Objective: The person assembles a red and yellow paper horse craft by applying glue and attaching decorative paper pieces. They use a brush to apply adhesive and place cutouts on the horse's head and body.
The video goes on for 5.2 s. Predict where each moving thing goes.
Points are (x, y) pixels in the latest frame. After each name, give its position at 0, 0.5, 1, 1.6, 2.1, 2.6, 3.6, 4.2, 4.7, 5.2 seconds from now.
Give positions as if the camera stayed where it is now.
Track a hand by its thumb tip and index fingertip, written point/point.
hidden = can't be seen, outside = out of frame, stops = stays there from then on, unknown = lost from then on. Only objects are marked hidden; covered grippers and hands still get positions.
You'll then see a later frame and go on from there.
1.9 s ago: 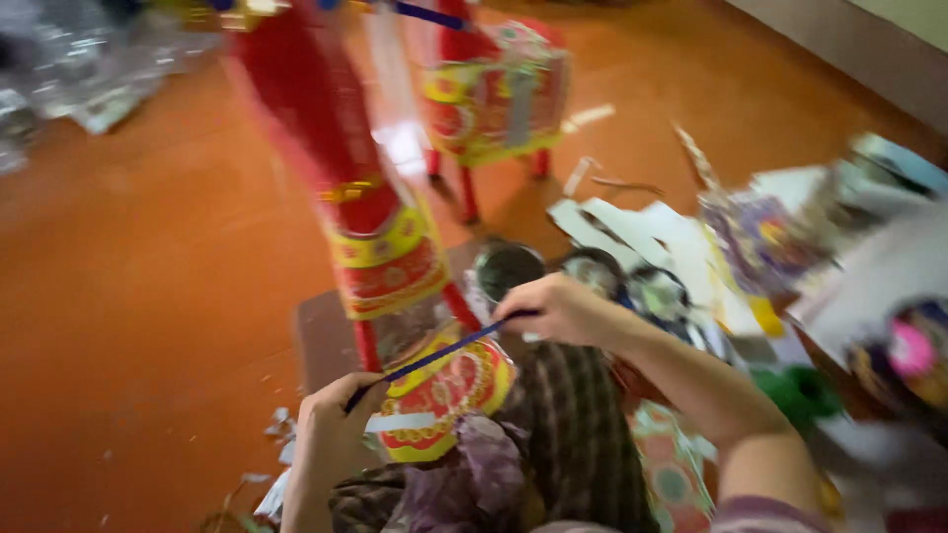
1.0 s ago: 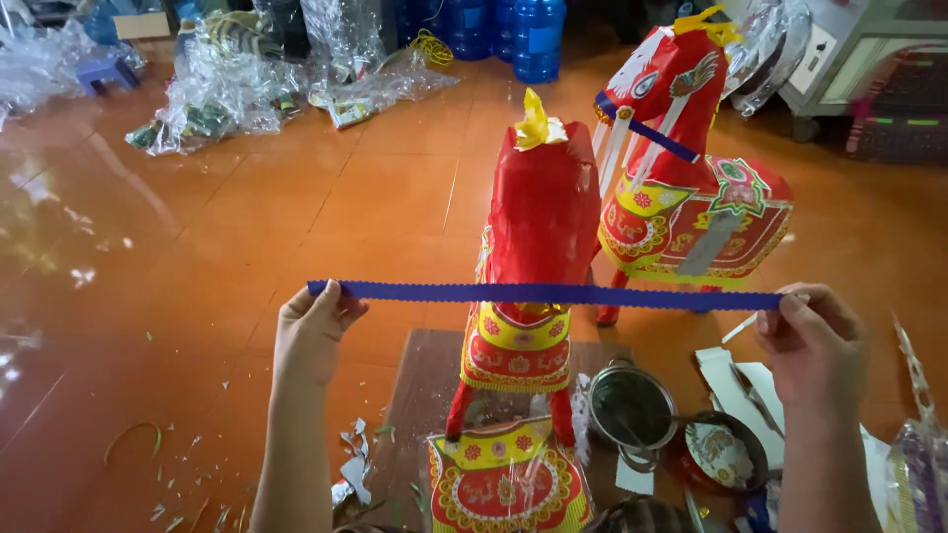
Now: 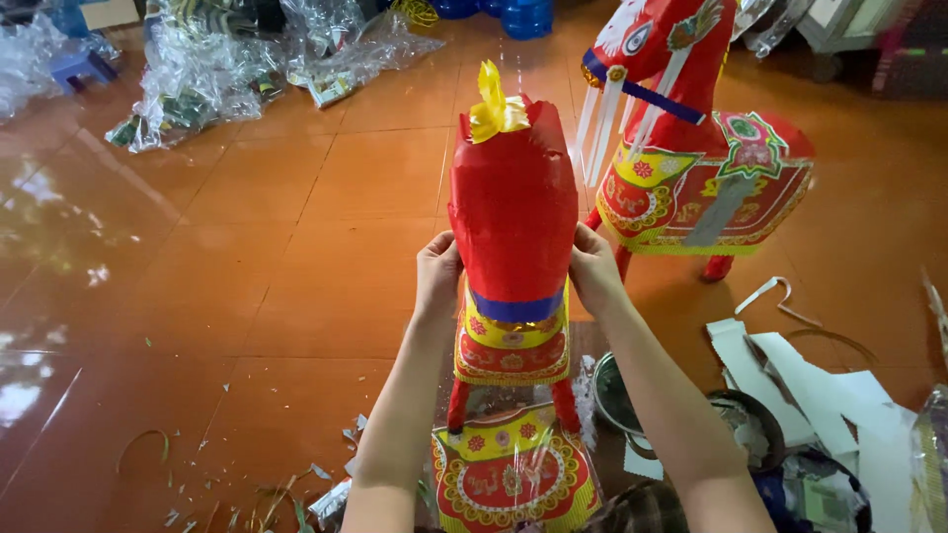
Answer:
blue paper strip: (515, 309) (517, 304) (522, 285) (517, 290) hidden hidden hidden (509, 272) stops
white paper tassel: hidden hidden hidden outside outside outside (394, 474) (598, 409) (615, 408) (612, 407)
white paper tassel: hidden hidden hidden outside outside outside outside (350, 445) (455, 428) (470, 429)
left hand: (471, 235)/(469, 237) (475, 232)/(475, 229) (472, 243)/(480, 218) (456, 226)/(478, 215) (257, 489)/(255, 482) outside outside (355, 454)/(355, 448) (454, 435)/(456, 424) (464, 435)/(466, 424)
right hand: (550, 236)/(550, 231) (543, 238)/(545, 227) (570, 249)/(544, 232) (576, 268)/(558, 253) (613, 411)/(615, 411) (568, 415)/(562, 412) (461, 393)/(460, 392) (598, 390)/(602, 381) (604, 360)/(596, 355) (597, 359)/(593, 356)

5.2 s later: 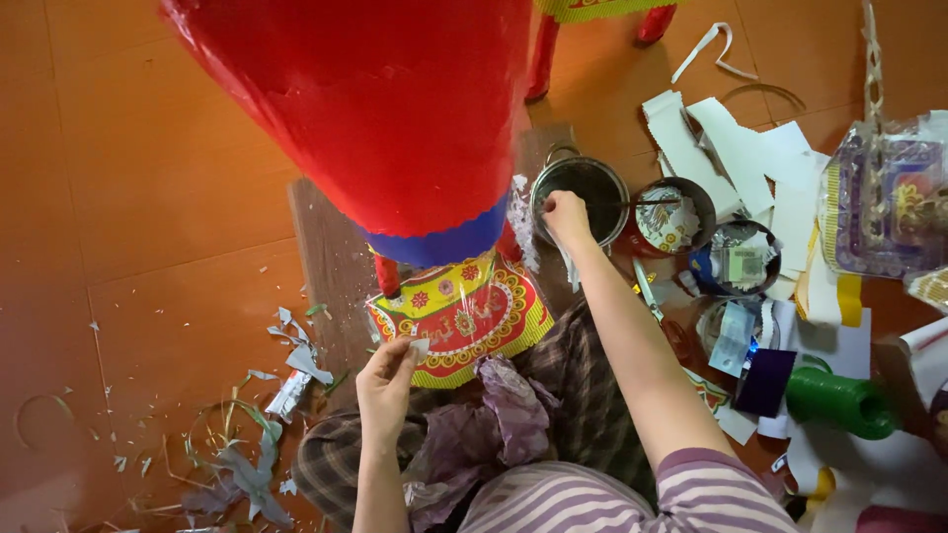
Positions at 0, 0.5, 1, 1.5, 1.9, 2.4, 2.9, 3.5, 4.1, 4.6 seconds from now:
white paper tassel: (570, 266) (568, 267) (572, 273) (512, 320) (508, 321) (468, 346) (482, 304) (544, 269) (492, 230) (470, 200)
white paper tassel: (418, 351) (423, 353) (430, 360) (464, 347) (456, 384) (458, 360) (458, 348) (349, 261) (347, 193) (412, 245)
left hand: (412, 356)/(413, 341) (419, 360)/(418, 345) (425, 358)/(426, 349) (467, 345)/(457, 306) (472, 358)/(468, 321) (468, 353)/(465, 326) (461, 352)/(458, 322) (360, 235)/(337, 203) (353, 156)/(324, 108) (373, 176)/(324, 107)
right hand: (549, 215)/(544, 211) (546, 212)/(544, 209) (540, 220)/(536, 206) (502, 296)/(499, 286) (469, 356)/(462, 358) (478, 364)/(465, 364) (481, 307)/(472, 304) (523, 219)/(519, 207) (464, 93)/(469, 74) (459, 86)/(463, 46)

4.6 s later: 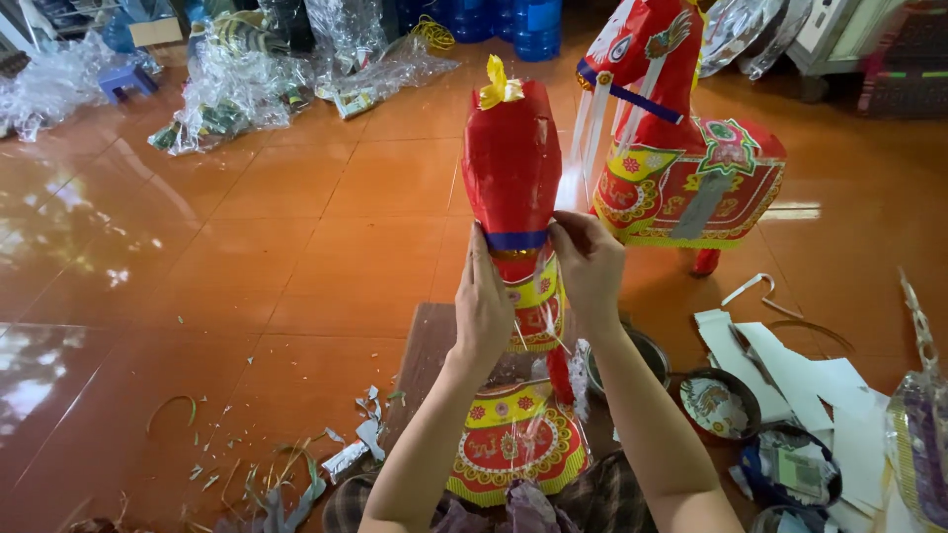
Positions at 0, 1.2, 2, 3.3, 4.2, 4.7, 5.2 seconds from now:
white paper tassel: (507, 303) (490, 318) (505, 306) stops
small flower cutout: hidden hidden (724, 407) (608, 423) (566, 428) (578, 427) (560, 425)
small flower cutout: hidden hidden hidden hidden (725, 392) (656, 387) (591, 361)
left hand: (492, 267)/(479, 226) (453, 281)/(464, 237) (494, 458)/(500, 440) (613, 429)/(611, 414) (566, 432)/(565, 424) (578, 428)/(579, 423) (557, 429)/(551, 407)
right hand: (551, 229)/(557, 211) (554, 259)/(535, 240) (727, 411)/(728, 407) (628, 413)/(626, 411) (722, 390)/(738, 398) (671, 387)/(662, 386) (591, 360)/(591, 359)

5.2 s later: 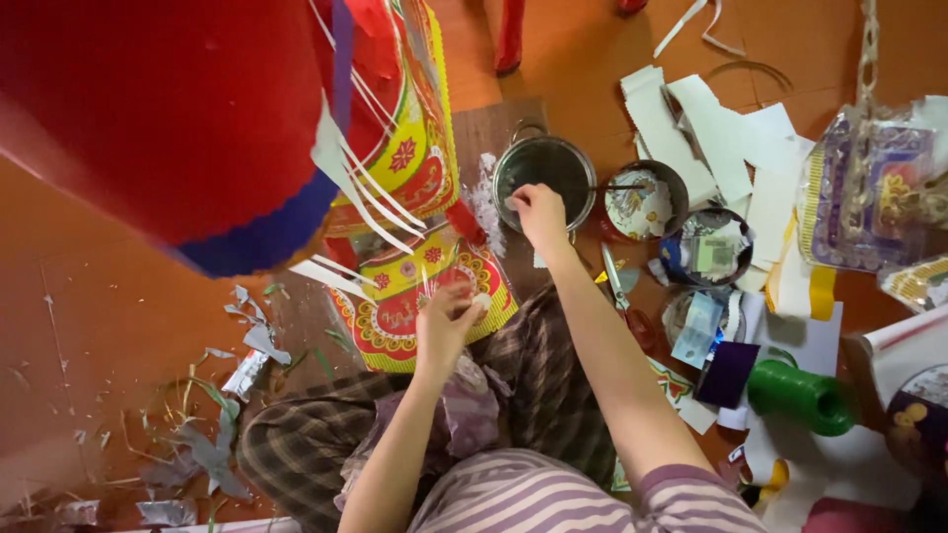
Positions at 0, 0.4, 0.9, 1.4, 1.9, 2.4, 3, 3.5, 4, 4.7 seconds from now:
small flower cutout: (481, 302) (472, 303) (466, 282) (442, 289) (446, 289) (306, 257) (234, 79) (212, 59) hidden hidden
small flower cutout: (512, 203) (504, 209) (478, 264) (440, 296) (446, 295) (475, 227) (367, 61) (371, 39) (377, 39) hidden
left hand: (479, 307)/(469, 283) (465, 308)/(467, 296) (460, 294)/(456, 274) (443, 298)/(440, 284) (443, 305)/(439, 287) (310, 269)/(299, 256) (270, 122)/(230, 88) (271, 138)/(222, 66) (286, 160)/(229, 79) (394, 300)/(397, 292)
right hand: (512, 202)/(512, 200) (509, 212)/(502, 212) (490, 269)/(478, 261) (449, 310)/(436, 313) (451, 304)/(438, 305) (491, 231)/(484, 231) (367, 72)/(365, 61) (375, 51)/(376, 30) (378, 62)/(382, 26) (677, 280)/(678, 280)

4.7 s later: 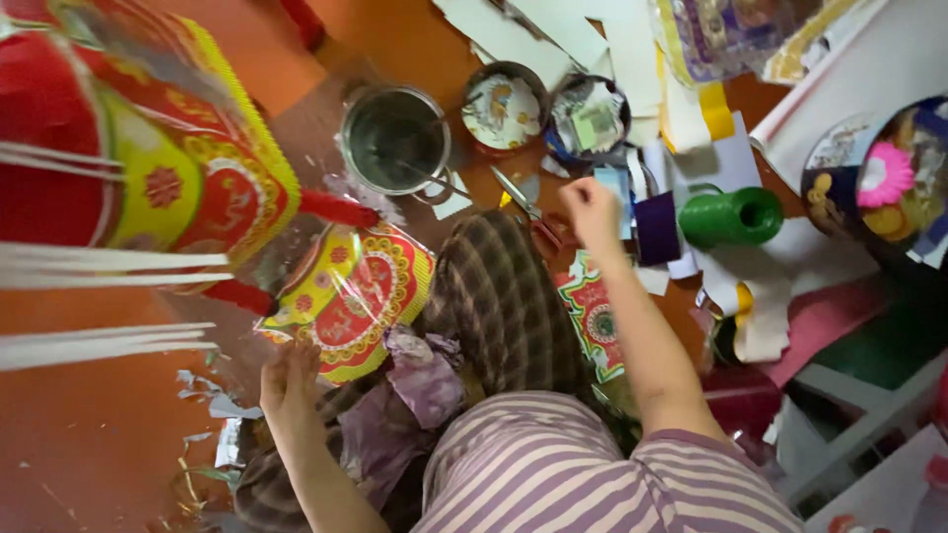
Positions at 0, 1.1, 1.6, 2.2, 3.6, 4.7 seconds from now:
paper eye cutout: hidden (602, 212) (599, 205) (589, 202) outside outside
paper eye cutout: hidden (605, 207) (601, 203) (592, 199) (250, 243) outside
left hand: (291, 358)/(294, 346) (319, 344)/(324, 332) (326, 345)/(328, 333) (333, 342)/(335, 325) (3, 416)/outside outside
right hand: (566, 192)/(568, 191) (612, 210)/(613, 211) (593, 216)/(602, 213) (584, 209)/(589, 214) (257, 237)/(246, 232) outside

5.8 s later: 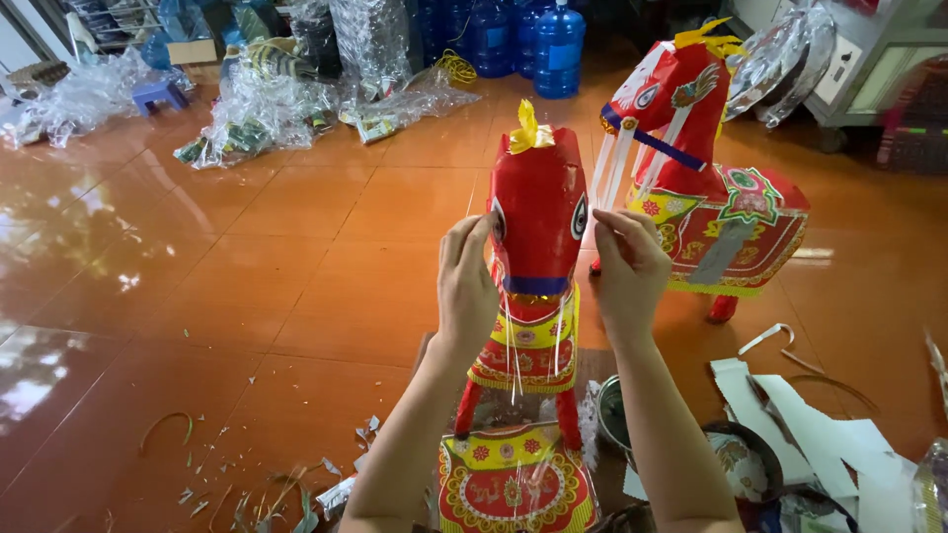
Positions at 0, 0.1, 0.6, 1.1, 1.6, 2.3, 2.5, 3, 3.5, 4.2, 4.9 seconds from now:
paper eye cutout: (498, 221) (500, 221) (509, 219) (525, 231) stops
paper eye cutout: (579, 216) (581, 217) (588, 217) (602, 225) stops
white jagged paper cutout: hidden hidden hidden hidden hidden hidden hidden (808, 512) (828, 475) (578, 422) (568, 237)
left hand: (476, 246)/(496, 213) (480, 249)/(498, 213) (488, 248)/(507, 212) (463, 262)/(480, 231) (435, 433)/(441, 420) (480, 471)/(488, 451) (476, 481)/(483, 456) (460, 486)/(463, 466) (480, 475)/(484, 455) (577, 408)/(580, 404) (543, 288)/(503, 245)
right hand: (596, 228)/(597, 215) (592, 226)/(596, 215) (582, 222)/(591, 211) (649, 263)/(644, 238) (812, 506)/(811, 510) outside (835, 512)/(837, 510) (827, 504)/(829, 510) (851, 470)/(850, 462) (595, 394)/(595, 376) (566, 190)/(576, 195)

